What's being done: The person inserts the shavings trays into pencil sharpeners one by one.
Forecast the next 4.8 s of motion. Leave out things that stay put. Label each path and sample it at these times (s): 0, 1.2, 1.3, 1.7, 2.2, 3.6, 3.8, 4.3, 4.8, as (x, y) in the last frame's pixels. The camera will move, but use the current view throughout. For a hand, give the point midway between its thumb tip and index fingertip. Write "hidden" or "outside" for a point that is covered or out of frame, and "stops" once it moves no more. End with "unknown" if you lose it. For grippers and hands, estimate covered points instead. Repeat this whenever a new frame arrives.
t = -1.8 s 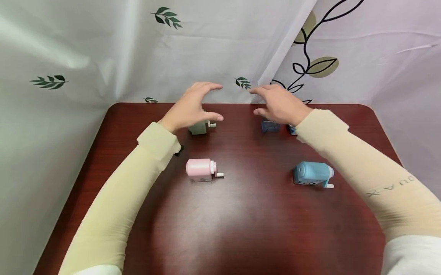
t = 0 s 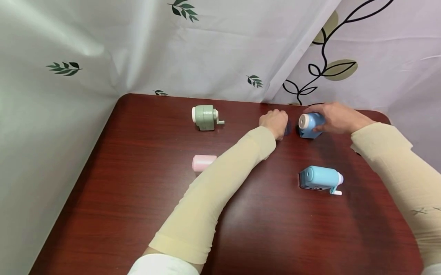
translucent blue shavings tray: (287, 128) (290, 126) (292, 126) (294, 129) (296, 129) (301, 129) stops
left hand: (280, 128) (285, 127) (287, 127) (290, 128) (292, 129) (298, 130) stops

